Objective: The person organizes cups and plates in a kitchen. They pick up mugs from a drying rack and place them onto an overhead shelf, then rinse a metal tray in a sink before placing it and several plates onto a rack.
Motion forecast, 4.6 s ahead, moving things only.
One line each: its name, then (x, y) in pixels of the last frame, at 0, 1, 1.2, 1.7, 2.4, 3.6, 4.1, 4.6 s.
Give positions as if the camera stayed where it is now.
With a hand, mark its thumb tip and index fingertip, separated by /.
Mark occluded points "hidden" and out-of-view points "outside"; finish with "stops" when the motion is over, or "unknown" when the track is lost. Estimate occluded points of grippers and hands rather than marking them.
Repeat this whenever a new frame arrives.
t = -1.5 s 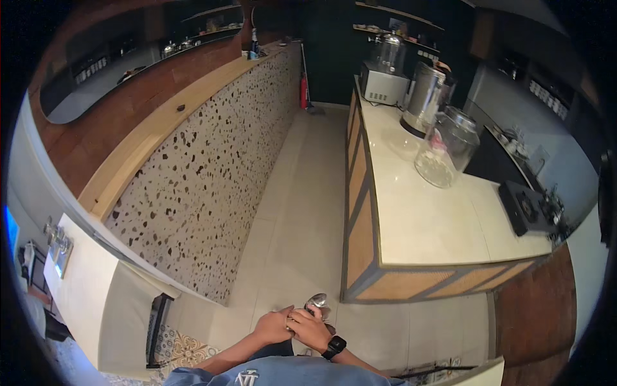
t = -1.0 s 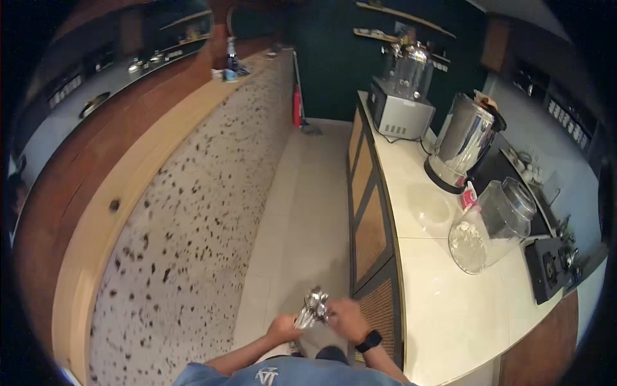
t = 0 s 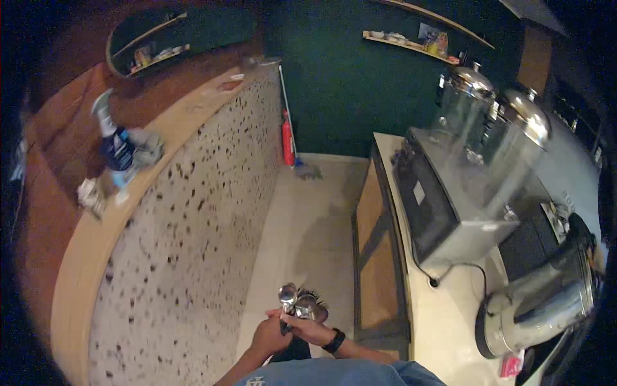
bunch of metal spoons and forks: (300, 304) (338, 150) (323, 125) (362, 118) (430, 136) (507, 186) (542, 201) (550, 211)
left hand: (293, 331)/(284, 319) (326, 150)/(329, 150) (321, 133)/(322, 132) (353, 117)/(356, 119) (418, 133)/(423, 136) (502, 176)/(503, 181) (535, 200)/(536, 201) (546, 207)/(546, 208)
right hand: (284, 317)/(270, 312) (327, 151)/(322, 155) (321, 120)/(318, 124) (354, 114)/(355, 115) (425, 126)/(425, 129) (504, 181)/(503, 185) (540, 195)/(540, 200) (550, 210)/(552, 218)

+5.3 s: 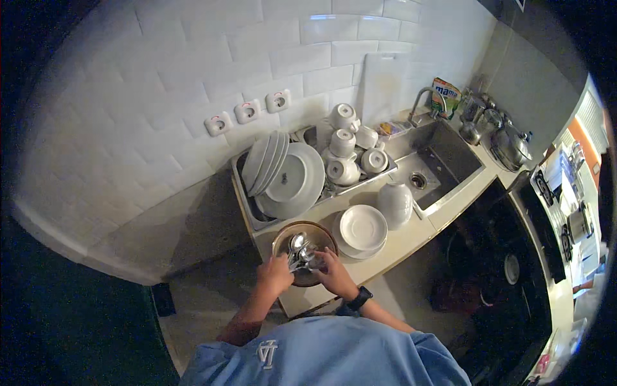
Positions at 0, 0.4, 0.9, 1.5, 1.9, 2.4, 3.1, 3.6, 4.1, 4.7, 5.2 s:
white ceramic mug: (343, 116) (343, 116) (343, 116) (343, 116) (343, 116) (333, 115) (350, 103) (403, 174) (390, 203) (376, 236) (372, 227)
white ceramic mug: (374, 161) (374, 161) (374, 161) (374, 161) (374, 161) (374, 161) (374, 161) (374, 161) (374, 161) (357, 163) (363, 159)
left hand: (287, 271)/(283, 259) (290, 272)/(282, 243) (304, 254)/(297, 240) (391, 238)/(388, 231) (384, 259)/(378, 255) (374, 273)/(367, 270) (374, 263)/(364, 259) (419, 198)/(386, 164) (416, 213)/(390, 184) (397, 242)/(367, 221) (391, 234)/(359, 218)
right hand: (315, 269)/(317, 248) (316, 271)/(317, 253) (331, 268)/(326, 260) (396, 233)/(392, 229) (381, 166)/(376, 162) (326, 123)/(333, 97) (349, 102)/(349, 90) (413, 157)/(384, 163) (397, 203)/(375, 187) (354, 166)/(363, 145) (357, 158)/(372, 140)

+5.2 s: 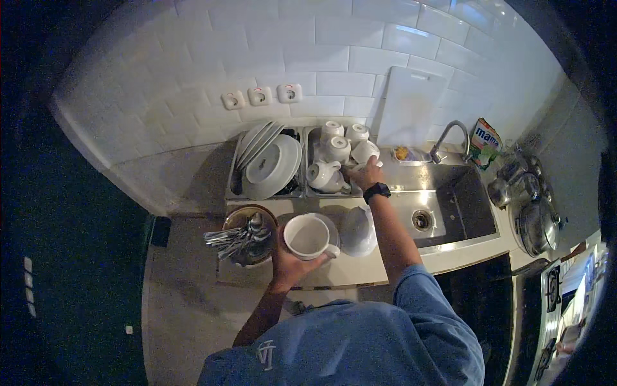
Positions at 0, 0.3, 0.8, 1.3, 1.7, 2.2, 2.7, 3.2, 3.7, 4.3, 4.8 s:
white ceramic mug: (308, 237) (320, 222) (342, 207) (351, 220) (349, 217) (356, 215) (370, 211) (404, 173) (520, 54) hidden hidden
white ceramic mug: (355, 174) (367, 159) (360, 180) (354, 194) (359, 192) (363, 187) (376, 178) (416, 130) (529, 7) hidden hidden
left hand: (325, 254)/(298, 223) (338, 237)/(310, 207) (359, 217)/(328, 178) (361, 220)/(337, 183) (351, 218)/(331, 176) (362, 214)/(339, 171) (381, 205)/(350, 164) (409, 172)/(367, 111) (526, 86)/outside unknown
right hand: (347, 170)/(373, 158) (364, 160)/(381, 145) (352, 196)/(375, 163) (375, 199)/(386, 172) (398, 190)/(386, 191) (395, 201)/(380, 193) (409, 187)/(395, 191) (446, 158)/(440, 162) unknown

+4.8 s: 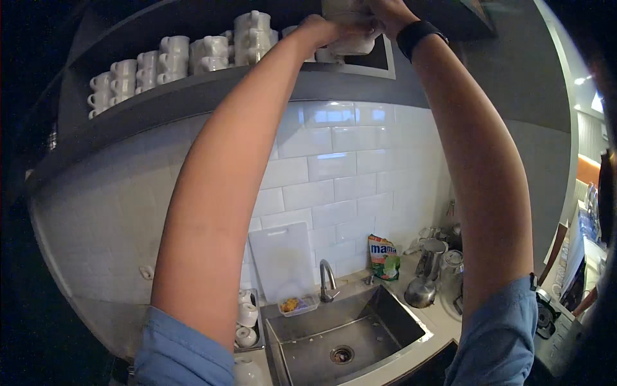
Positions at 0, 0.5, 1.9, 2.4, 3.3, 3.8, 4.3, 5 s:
white ceramic mug: (351, 43) (364, 58) (360, 58) (364, 59) (366, 61) (369, 63) (386, 70) (338, 62)
white ceramic mug: (346, 10) (356, 26) (354, 36) (358, 36) (358, 38) (361, 39) (379, 49) (332, 45)
left hand: (370, 31)/(339, 28) (370, 48)/(348, 38) (348, 47)/(338, 45) (354, 44)/(347, 38) (357, 57)/(365, 42) (361, 60)/(359, 53) (358, 48)/(345, 35) (254, 346)/(250, 333)
right hand: outside (356, 23)/(367, 23) (347, 29)/(354, 27) (349, 25)/(361, 27) (355, 39)/(362, 29) (361, 30)/(367, 37) (369, 25)/(378, 29) (278, 315)/(280, 312)

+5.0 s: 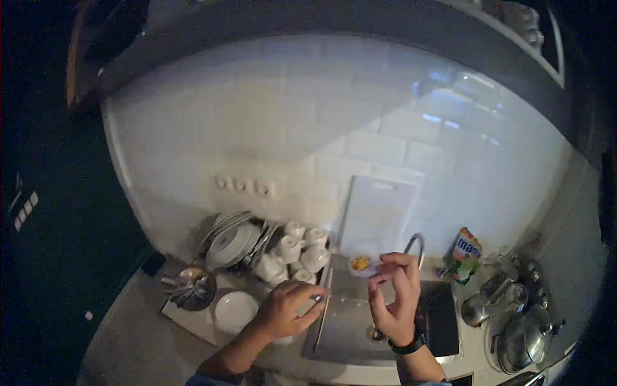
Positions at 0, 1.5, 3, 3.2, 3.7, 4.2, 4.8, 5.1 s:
white ceramic mug: (270, 269) (260, 262) (237, 290) (217, 287) (218, 284) (226, 277) (224, 278) (218, 275)
white ceramic mug: (288, 249) (288, 249) (306, 250) (292, 252) (301, 253) (276, 259) (251, 267) (241, 260)
left hand: (323, 306)/(326, 291) (218, 303)/(222, 299) (241, 298)/(250, 292) (227, 298)/(232, 284) (235, 307)/(232, 279) (242, 300)/(243, 269) (250, 296)/(242, 258) (243, 290)/(237, 250)
right hand: (374, 284)/(377, 281) (265, 272)/(276, 252) (302, 241)/(309, 229) (278, 240)/(293, 232) (292, 245)/(313, 229) (273, 259)/(283, 240) (233, 282)/(262, 267) (246, 273)/(260, 254)

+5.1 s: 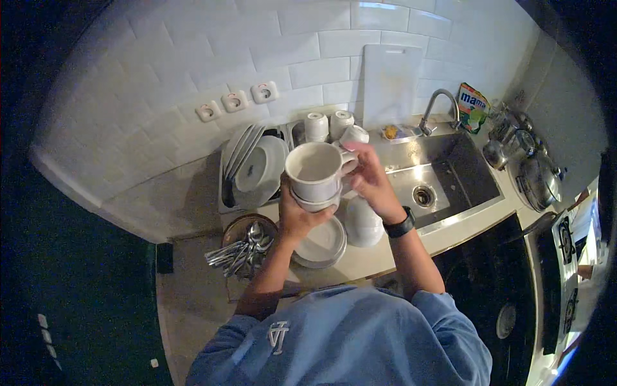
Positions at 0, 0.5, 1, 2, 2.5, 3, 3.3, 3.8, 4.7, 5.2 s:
white ceramic mug: (316, 200) (327, 189) (381, 158) hidden hidden hidden hidden hidden hidden hidden
white ceramic mug: (314, 171) (326, 156) (382, 122) hidden hidden hidden hidden hidden hidden hidden
left hand: (336, 205)/(300, 164) (339, 197)/(311, 145) (394, 173)/(364, 110) unknown
right hand: (349, 176)/(348, 148) (372, 155)/(357, 151) (430, 134)/(418, 135) unknown

